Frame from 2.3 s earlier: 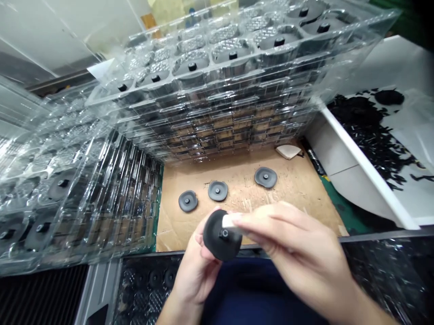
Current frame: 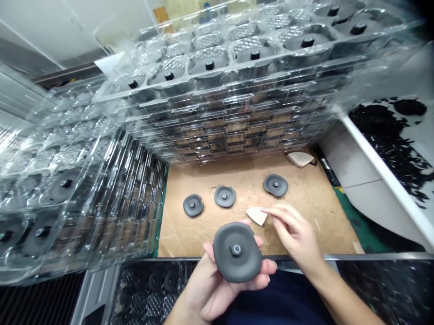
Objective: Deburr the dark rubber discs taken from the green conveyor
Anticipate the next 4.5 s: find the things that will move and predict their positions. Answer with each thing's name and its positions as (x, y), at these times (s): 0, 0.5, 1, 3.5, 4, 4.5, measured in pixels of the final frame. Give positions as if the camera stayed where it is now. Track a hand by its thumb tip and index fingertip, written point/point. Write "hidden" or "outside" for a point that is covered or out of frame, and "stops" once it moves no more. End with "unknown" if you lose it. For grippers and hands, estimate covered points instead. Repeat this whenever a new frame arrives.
dark rubber disc: (237, 252) (250, 250) (253, 273) hidden hidden hidden
left hand: (210, 241)/(242, 228) (260, 268)/(215, 233) (266, 305)/(221, 218) (234, 219)/(234, 212) (245, 224)/(245, 220) unknown
right hand: (272, 219)/(259, 214) (277, 228)/(268, 221) (263, 281)/(249, 264) unknown

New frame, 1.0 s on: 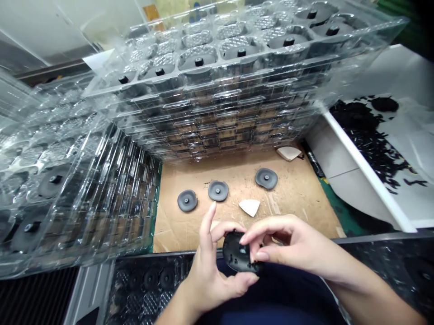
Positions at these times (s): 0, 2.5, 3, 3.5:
left hand: (254, 282)/(213, 206) (227, 211)/(228, 206) (237, 215)/(238, 212) unknown

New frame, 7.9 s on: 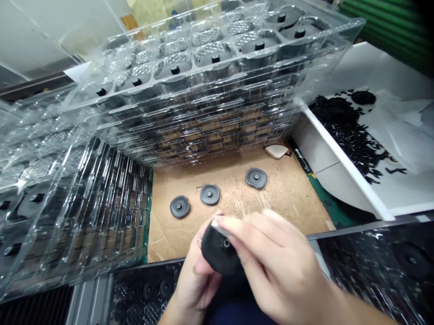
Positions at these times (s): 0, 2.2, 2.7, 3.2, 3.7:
dark rubber disc: (223, 246) (222, 232) (222, 251) stops
white triangular sponge pad: (218, 223) hidden (246, 226) (229, 248) (217, 231)
left hand: (216, 242)/(220, 216) (222, 239)/(226, 209) (200, 255)/(226, 224) unknown
right hand: (242, 253)/(219, 232) (228, 258)/(205, 261) (252, 222)/(242, 220) (237, 242)/(216, 258) (237, 254)/(215, 240)

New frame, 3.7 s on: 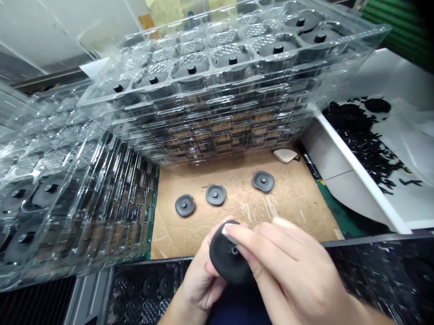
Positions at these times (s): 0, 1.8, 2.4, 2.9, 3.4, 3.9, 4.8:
dark rubber disc: (232, 253) (241, 275) (238, 258) (237, 263) (226, 240) (217, 246) (227, 242)
white triangular sponge pad: (229, 231) hidden (256, 211) (256, 214) (257, 216) hidden hidden
left hand: (234, 253)/(230, 219) (244, 252)/(250, 238) (236, 261)/(250, 232) (236, 251)/(236, 213) (220, 244)/(227, 212) (229, 239)/(227, 209) (214, 245)/(227, 216)
right hand: (250, 256)/(227, 240) (235, 244)/(216, 251) (261, 217)/(246, 210) (247, 236)/(220, 245) (258, 217)/(248, 210) (232, 247)/(211, 235) (255, 227)/(244, 223)

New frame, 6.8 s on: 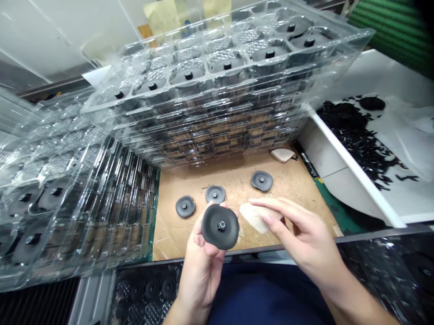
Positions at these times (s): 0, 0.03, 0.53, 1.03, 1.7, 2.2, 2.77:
dark rubber disc: (220, 227) (221, 227) (216, 223) (224, 226) (240, 239) (242, 255) (224, 244)
white triangular sponge pad: (256, 217) (253, 217) (236, 256) (247, 211) (256, 229) (248, 216) (244, 208)
left hand: (215, 241)/(213, 207) (216, 242)/(213, 207) (214, 231)/(211, 205) (218, 235)/(219, 206) (238, 245)/(238, 208) (226, 257)/(247, 223) (203, 242)/(227, 214)
right hand: (257, 219)/(243, 210) (257, 221)/(241, 209) (243, 247)/(224, 247) (252, 214)/(238, 201) (262, 236)/(242, 232) (242, 226)/(221, 233) (261, 214)/(248, 209)

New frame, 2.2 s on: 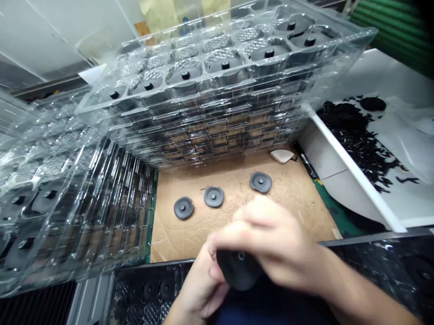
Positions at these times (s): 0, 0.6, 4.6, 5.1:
dark rubber disc: (240, 263) (226, 248) (250, 39) (250, 39)
white triangular sponge pad: (248, 220) (244, 211) hidden (244, 208)
left hand: (224, 266)/(245, 228) (200, 248)/(225, 219) unknown
right hand: (240, 233)/(219, 240) (260, 218)/(247, 213) unknown

